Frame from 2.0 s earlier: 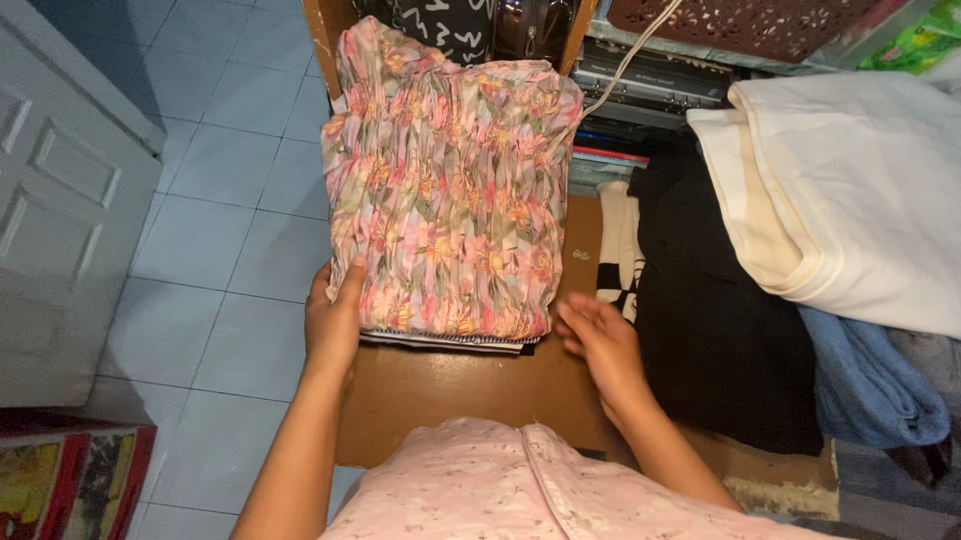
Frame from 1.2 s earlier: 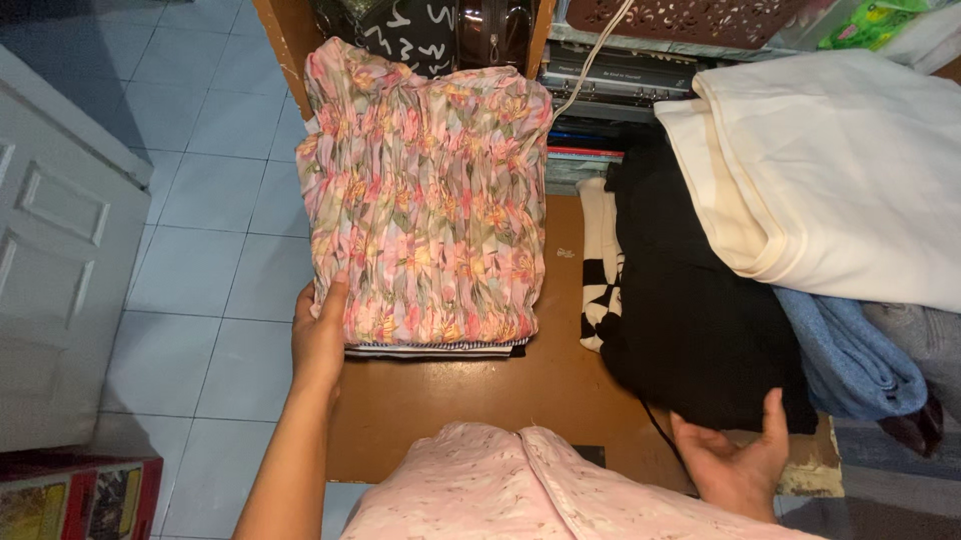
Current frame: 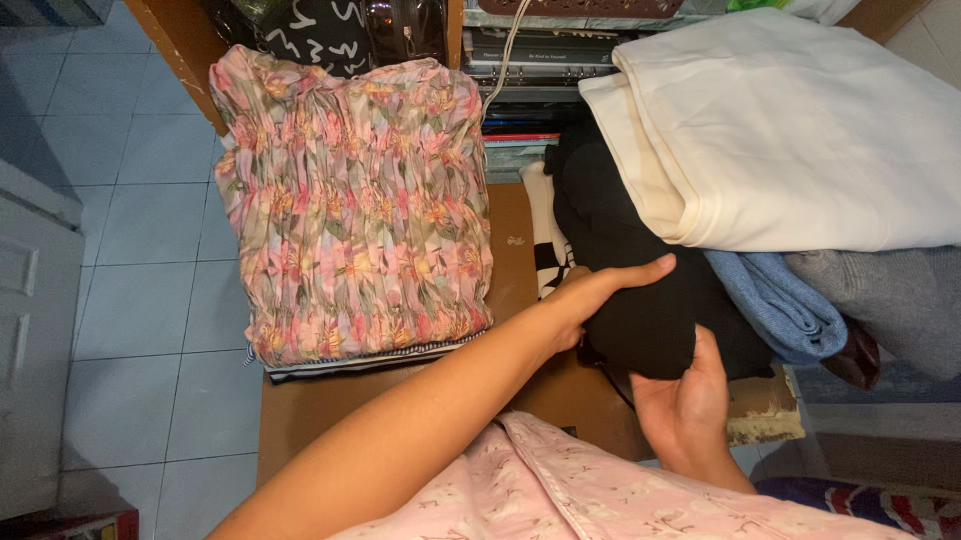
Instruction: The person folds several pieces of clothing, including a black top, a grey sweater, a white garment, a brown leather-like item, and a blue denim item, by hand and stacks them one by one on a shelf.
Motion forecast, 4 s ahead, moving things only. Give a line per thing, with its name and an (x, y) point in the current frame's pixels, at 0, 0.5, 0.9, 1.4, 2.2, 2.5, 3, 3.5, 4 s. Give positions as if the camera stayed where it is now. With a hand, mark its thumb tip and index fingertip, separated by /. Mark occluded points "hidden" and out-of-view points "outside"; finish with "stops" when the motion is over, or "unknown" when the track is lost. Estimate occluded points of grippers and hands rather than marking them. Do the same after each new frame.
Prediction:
black top: (646, 270) (650, 266) (641, 252) (630, 294) (355, 119) (347, 180) (342, 209) (355, 206) (350, 181)
left hand: (666, 266)/(657, 279) (658, 264)/(664, 257) (662, 283)/(668, 274) (546, 246)/(572, 250) (164, 47)/(233, 23) (273, 225)/(276, 227) (262, 271)/(245, 269) (299, 178)/(253, 122) (259, 181)/(180, 167)
right hand: (689, 323)/(663, 303) (766, 354)/(689, 331) (742, 317)/(722, 303) (741, 332)/(729, 279) (461, 26)/(418, 8) (420, 158)/(417, 168) (416, 230)/(426, 214) (414, 155)/(428, 111) (434, 161)/(484, 138)

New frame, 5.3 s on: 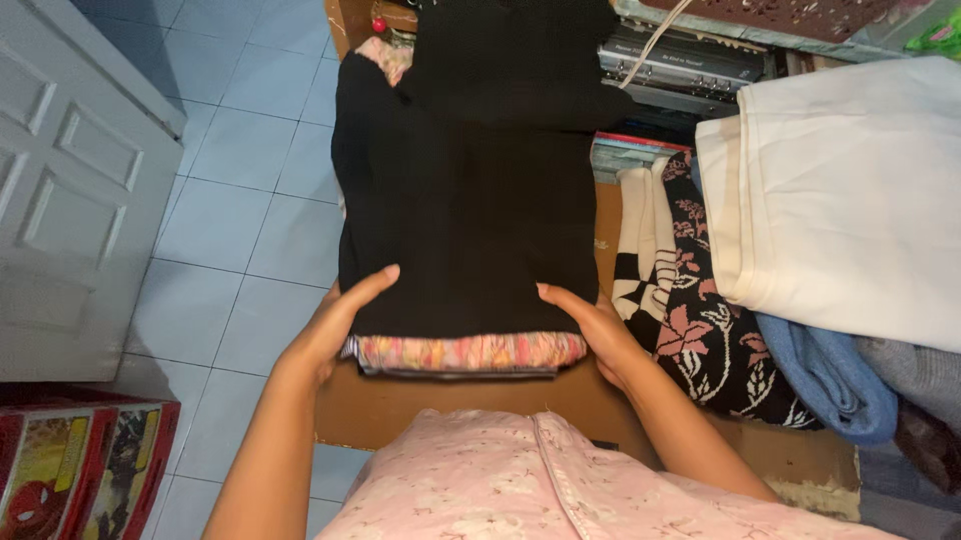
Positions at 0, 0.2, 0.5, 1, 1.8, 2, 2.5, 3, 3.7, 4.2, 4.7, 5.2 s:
black top: (473, 172) (472, 198) (467, 206) (486, 203) (482, 208) (486, 202) (487, 208) (484, 207) (470, 181) (473, 204) (472, 219) (472, 219)
clothes stack with pink floral top: (463, 354) (465, 380) stops
left hand: (394, 274)/(366, 269) (390, 286)/(369, 275) (381, 135)/(305, 90) (422, 134)/(394, 108) (405, 115)/(356, 108) (406, 70)/(381, 79) (417, 116)/(381, 103) (438, 133)/(374, 138) (407, 154)/(347, 165) (407, 261)/(379, 253) (401, 278)/(361, 270) (415, 125)/(400, 134)
right hand: (546, 292)/(557, 292) (548, 318)/(552, 301) (600, 185)/(653, 159) (555, 136)/(586, 97) (569, 138)/(601, 141) (579, 108)/(579, 120) (581, 129)/(578, 141) (553, 130)/(543, 149) (541, 156)/(559, 168) (541, 292)/(541, 279) (539, 307)/(539, 292) (536, 314)/(546, 285)

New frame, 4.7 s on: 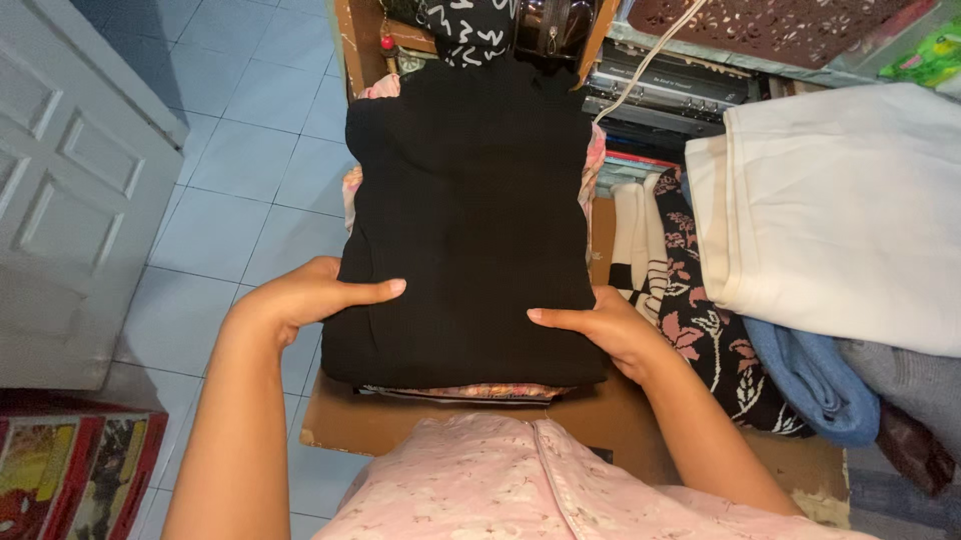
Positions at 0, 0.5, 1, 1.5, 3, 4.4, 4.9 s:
black top: (468, 233) (469, 231) (473, 235) (476, 232) (450, 201) (472, 175) (472, 175)
clothes stack with pink floral top: (466, 395) (466, 395) (466, 395) (466, 395) (450, 357) (503, 333) (503, 333)
grey knit sweater: (905, 378) (905, 378) (905, 378) (905, 378) (905, 378) (937, 364) (953, 345)
white garment: (833, 213) (833, 213) (833, 213) (833, 213) (833, 213) (833, 213) (816, 144)
left hand: (397, 291)/(358, 282) (412, 141)/(397, 148) (409, 159)/(351, 144) (425, 269)/(343, 222) (322, 285)/(348, 298) (507, 273)/(480, 216) (507, 277)/(481, 219)
right hand: (535, 320)/(535, 304) (532, 327)/(542, 298) (541, 313)/(539, 296) (551, 331)/(550, 317) (524, 291)/(537, 281) outside unknown

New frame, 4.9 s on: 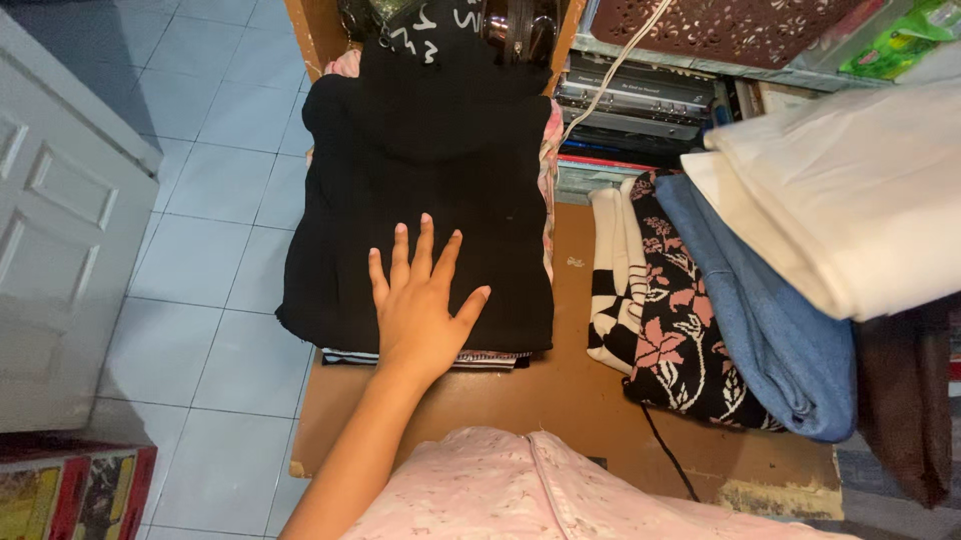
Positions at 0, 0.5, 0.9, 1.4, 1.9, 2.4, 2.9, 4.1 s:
grey knit sweater: (904, 324) (904, 273) (905, 190) (837, 261) (762, 287) (740, 339) (793, 275) (655, 307)
white garment: (777, 170) (758, 132) (743, 102) stops
left hand: (484, 290)/(455, 233) (843, 248)/(797, 192) (854, 170)/(860, 179) (722, 208)/(740, 189) (612, 249)/(643, 178) (649, 176)/(662, 196) (631, 213)/(642, 197) (591, 256)/(570, 235)

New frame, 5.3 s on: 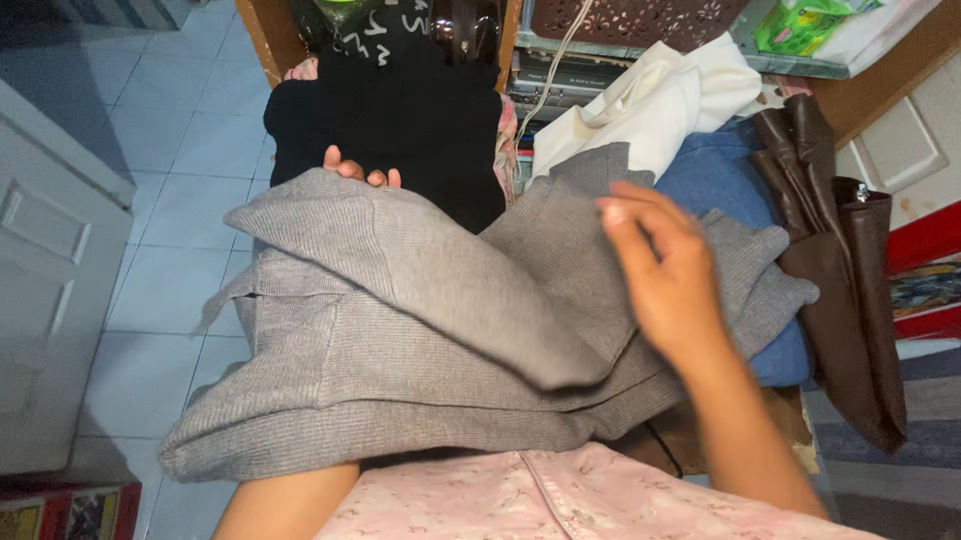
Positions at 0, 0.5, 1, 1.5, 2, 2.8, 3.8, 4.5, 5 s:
grey knit sweater: (480, 322) (472, 318) (469, 323) (548, 235) (538, 264) (554, 272) (552, 280) stops
left hand: (298, 178)/(333, 147) (306, 158)/(348, 132) (338, 142)/(371, 133) (390, 141)/(375, 125) (285, 168)/(268, 135) (449, 193)/(420, 246) (404, 171)/(348, 120) (432, 170)/(418, 157) (538, 246)/(545, 199)
right hand: (586, 238)/(594, 213) (572, 243)/(647, 207) (570, 273)/(657, 225) (848, 185)/(916, 205) (785, 245)/(862, 236) (806, 218)/(810, 232) unknown

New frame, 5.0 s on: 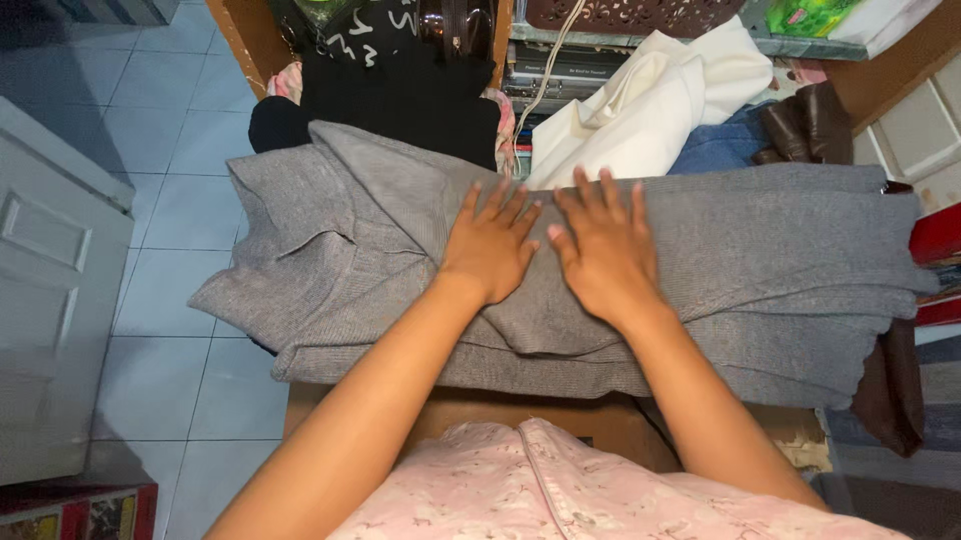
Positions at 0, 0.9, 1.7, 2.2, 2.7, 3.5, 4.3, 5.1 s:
grey knit sweater: (556, 278) (556, 278) (558, 268) (579, 270) (512, 252) (413, 246) (435, 267) (435, 250)
left hand: (532, 237)/(537, 188) (492, 209)/(461, 165) (583, 282)/(561, 224) (589, 274)/(558, 213) (449, 149)/(513, 147) (289, 181)/(361, 167) (344, 210)/(259, 171) (293, 140)/(273, 159)
right hand: (560, 227)/(570, 186) (760, 235)/(833, 201) (853, 261)/(893, 273) (927, 332)/(917, 238) (675, 93)/(681, 81) (368, 276)/(362, 213) (567, 174)/(553, 161) (589, 157)/(577, 179)

